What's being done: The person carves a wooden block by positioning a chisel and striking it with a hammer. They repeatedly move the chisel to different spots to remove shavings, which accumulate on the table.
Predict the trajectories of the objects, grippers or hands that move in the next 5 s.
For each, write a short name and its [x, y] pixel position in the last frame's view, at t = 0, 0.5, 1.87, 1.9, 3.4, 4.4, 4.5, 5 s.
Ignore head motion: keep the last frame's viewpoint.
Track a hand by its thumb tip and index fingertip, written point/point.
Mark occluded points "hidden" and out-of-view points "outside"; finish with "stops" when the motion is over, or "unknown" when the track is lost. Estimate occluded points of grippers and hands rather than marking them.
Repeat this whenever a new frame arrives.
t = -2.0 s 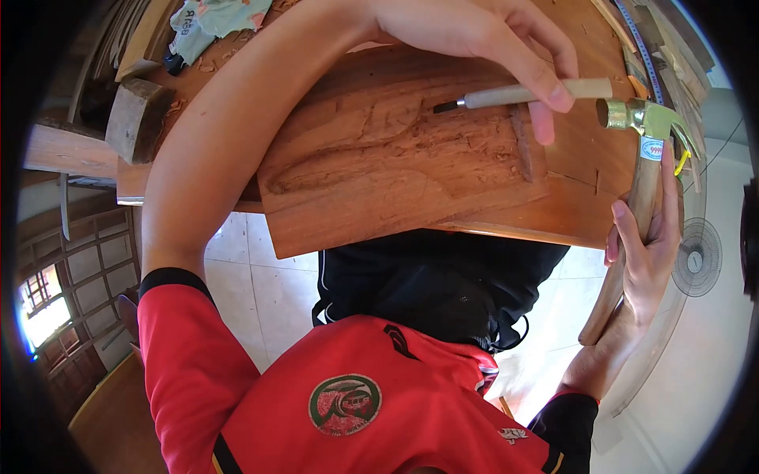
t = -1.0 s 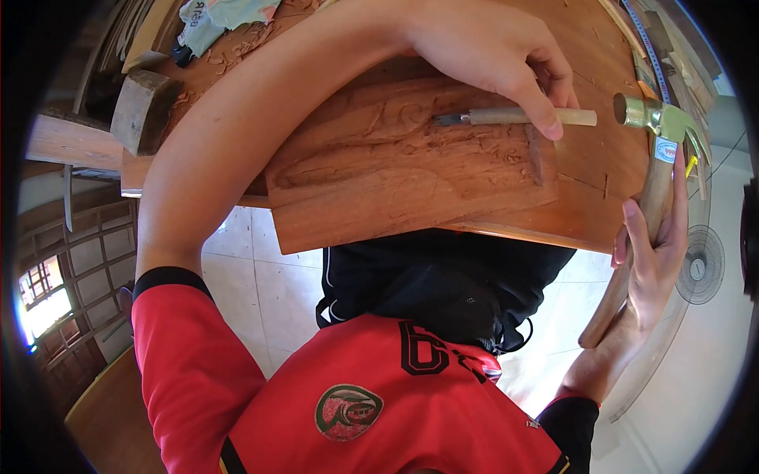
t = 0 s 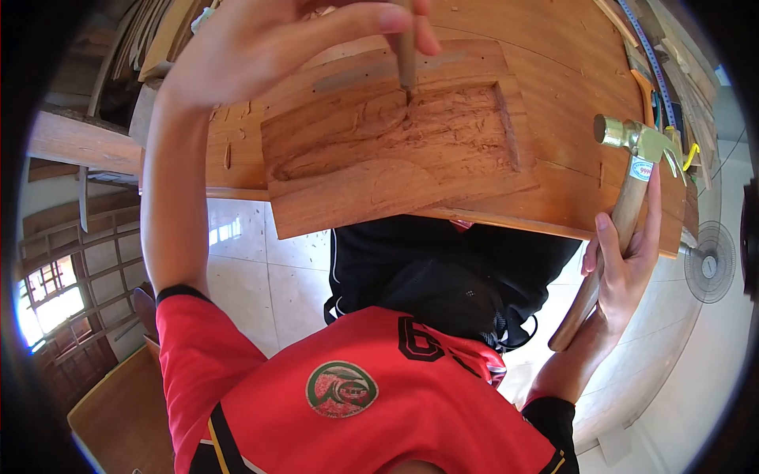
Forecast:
claw hammer with wooden handle: [631, 199] [635, 201] [723, 210] [693, 196] [564, 186] [644, 169] [699, 152] [691, 86]
chisel with pale wooden handle: [406, 45] [431, 67] [436, 88] [440, 86] [346, 49] [419, 59] [410, 54] [399, 54]
left hand: [393, 20]/[408, 18] [430, 74]/[447, 67] [425, 107]/[455, 73] [426, 106]/[457, 74] [332, 45]/[367, 25] [397, 74]/[426, 51] [391, 76]/[416, 53] [389, 72]/[407, 53]

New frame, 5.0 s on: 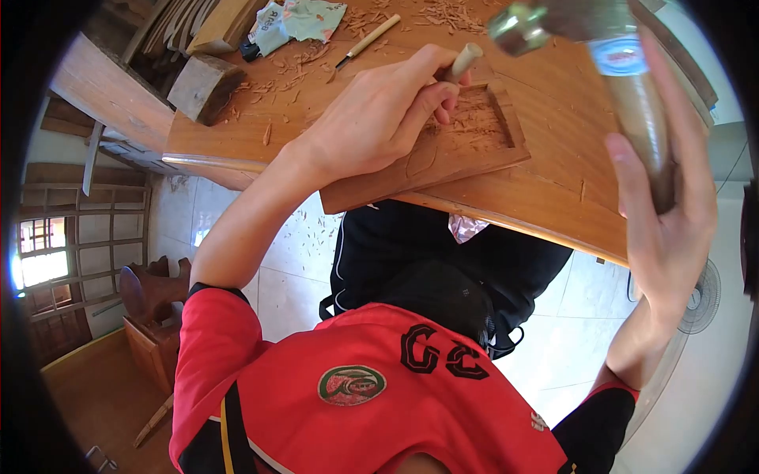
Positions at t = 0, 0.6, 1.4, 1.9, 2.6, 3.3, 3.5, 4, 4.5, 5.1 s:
claw hammer with wooden handle: [632, 101] [584, 160] [598, 172] [604, 176] [616, 176] [659, 124] [653, 110] [695, 144] [647, 174] [616, 171]
chisel with pale wooden handle: [448, 78] [385, 148] [470, 58] [484, 64] [491, 72] [491, 69] [496, 68] [531, 85] [492, 47] [488, 59]
carved wooden block: [420, 137] [420, 137] [457, 99] stops
left hand: [440, 89]/[453, 79] [388, 146]/[406, 129] [449, 60]/[480, 59] [470, 61]/[498, 66] [483, 78]/[503, 72] [481, 77]/[497, 64] [483, 75]/[498, 66] [534, 84]/[534, 76] [490, 44]/[500, 37] [494, 59]/[499, 46]
right hand: [629, 143]/[635, 59] [575, 181]/[594, 117] [580, 195]/[605, 140] [584, 200]/[612, 145] [602, 202]/[624, 133] [639, 156]/[650, 82] [641, 145]/[645, 72] [677, 169]/[703, 115] [632, 191]/[659, 144] [600, 195]/[624, 145]

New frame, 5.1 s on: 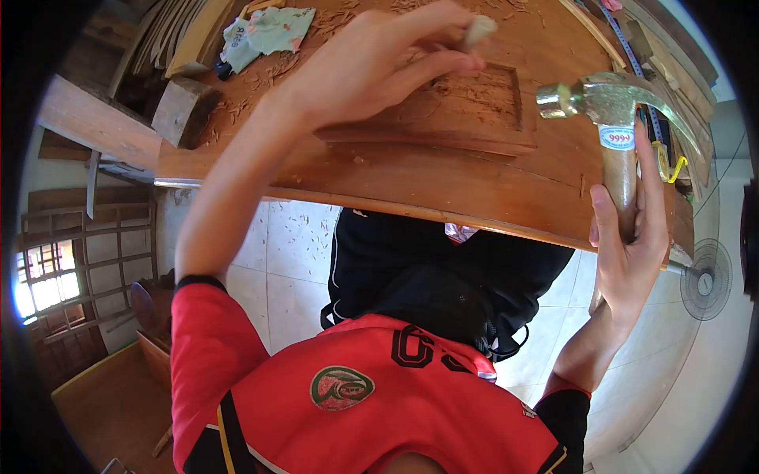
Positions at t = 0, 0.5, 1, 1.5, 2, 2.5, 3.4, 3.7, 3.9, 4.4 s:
claw hammer with wooden handle: [619, 166] [572, 203] [578, 206] [592, 211] [616, 202] [607, 204] [593, 208] [600, 206] [618, 214] hidden
chisel with pale wooden handle: [457, 50] [453, 34] [507, 82] [511, 95] [513, 102] [514, 108] [510, 110] [503, 109] [502, 82] [469, 48]
carved wooden block: [427, 97] [427, 97] [428, 115] stops
left hand: [463, 50]/[468, 33] [468, 10]/[465, 7] [516, 94]/[532, 81] [521, 107]/[535, 104] [521, 116]/[535, 110] [521, 124]/[529, 111] [515, 125]/[525, 112] [511, 122]/[520, 105] [505, 86]/[517, 75] [473, 34]/[497, 31]
right hand: [601, 194]/[627, 135] [549, 218]/[583, 166] [558, 218]/[593, 170] [571, 224]/[610, 180] [594, 213]/[637, 176] [587, 214]/[629, 179] [584, 216]/[621, 188] [586, 212]/[624, 182] [605, 215]/[640, 190] unknown

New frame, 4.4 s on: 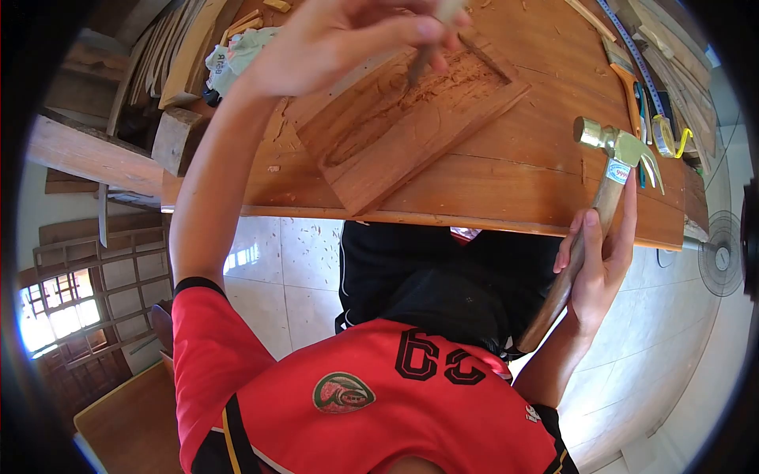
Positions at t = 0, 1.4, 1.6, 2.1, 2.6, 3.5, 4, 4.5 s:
claw hammer with wooden handle: hidden [615, 200] [597, 199] [609, 202] [599, 202] [588, 137] [601, 151] [599, 157]
chisel with pale wooden handle: [429, 45] [477, 109] [479, 109] [420, 42] [464, 41] [449, 31] [433, 32] [443, 37]
left hand: [429, 30]/[456, 21] [475, 120]/[498, 105] [477, 121]/[500, 107] [421, 17]/[436, 5] [467, 42]/[485, 28] [464, 12]/[464, 16] [439, 14]/[444, 2] [451, 32]/[454, 8]

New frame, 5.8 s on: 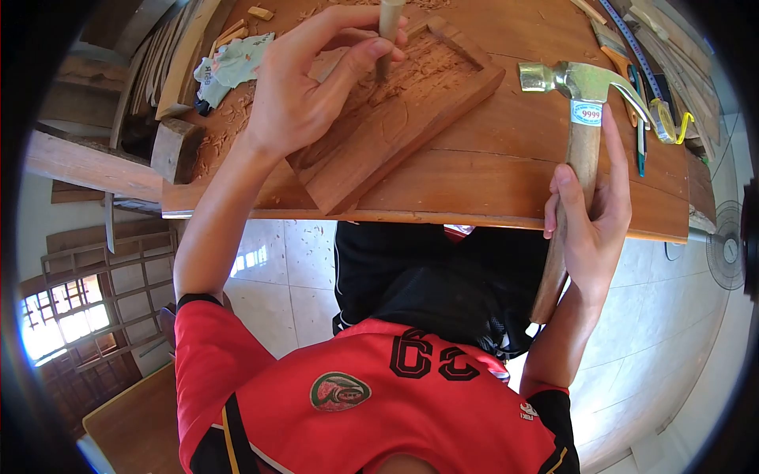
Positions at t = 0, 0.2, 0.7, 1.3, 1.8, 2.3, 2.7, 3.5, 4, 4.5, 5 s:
claw hammer with wooden handle: [584, 149] [583, 151] [583, 155] [573, 165] [568, 166] [569, 163] [566, 160] [563, 164] [563, 166] [563, 166] [576, 167]
chisel with pale wooden handle: [387, 38] [387, 37] [387, 28] [337, 26] [381, 32] [365, 32] [343, 30] [351, 41] [404, 51] [342, 42] [394, 39]
carved wooden block: [382, 111] [382, 111] [382, 111] [382, 111] [382, 111] [382, 111] [382, 111] [382, 111] [382, 111] [382, 111] [398, 118]
left hand: [370, 42]/[389, 22] [372, 42]/[393, 22] [379, 27]/[388, 16] [331, 16]/[346, 19] [393, 46]/[367, 26] [385, 45]/[361, 30] [352, 19]/[329, 10] [365, 35]/[341, 13] [408, 50]/[396, 26] [339, 26]/[329, 12] [394, 14]/outside

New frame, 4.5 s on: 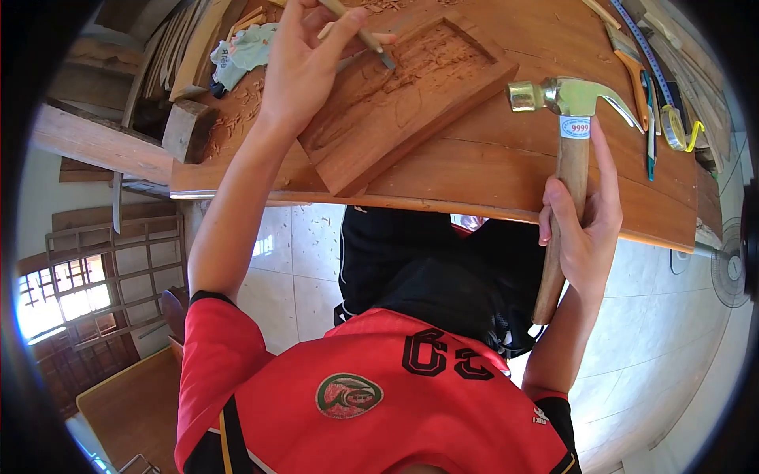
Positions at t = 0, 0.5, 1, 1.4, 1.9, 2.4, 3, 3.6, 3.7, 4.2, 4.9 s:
claw hammer with wooden handle: [573, 162] [585, 164] [582, 164] [580, 165] [605, 169] [621, 102] [621, 83] [590, 118] [593, 120] [607, 136] [602, 76]
chisel with pale wooden handle: [359, 30] [411, 28] [449, 43] [439, 27] [434, 55] [438, 50] [428, 19] [394, 23] [388, 30] [434, 47] [449, 40]
carved wooden block: [395, 101] [411, 108] stops
left hand: [357, 14]/[348, 1] [411, 4]/outside [450, 57]/[440, 25] [449, 31]/[448, 13] [445, 66]/[442, 35] [445, 70]/[440, 43] [437, 29]/[418, 9] [400, 28]/[402, 16] [394, 21]/[399, 14] [439, 57]/[438, 42] [461, 59]/[453, 31]
right hand: [551, 181]/[586, 121] [563, 180]/[602, 125] [559, 181]/[598, 125] [557, 180]/[596, 125] [580, 186]/[623, 127] [612, 140]/[617, 36] [612, 126]/[625, 17] [582, 156]/[591, 59] [583, 162]/[591, 65] [588, 171]/[609, 74] [610, 121]/[606, 16]

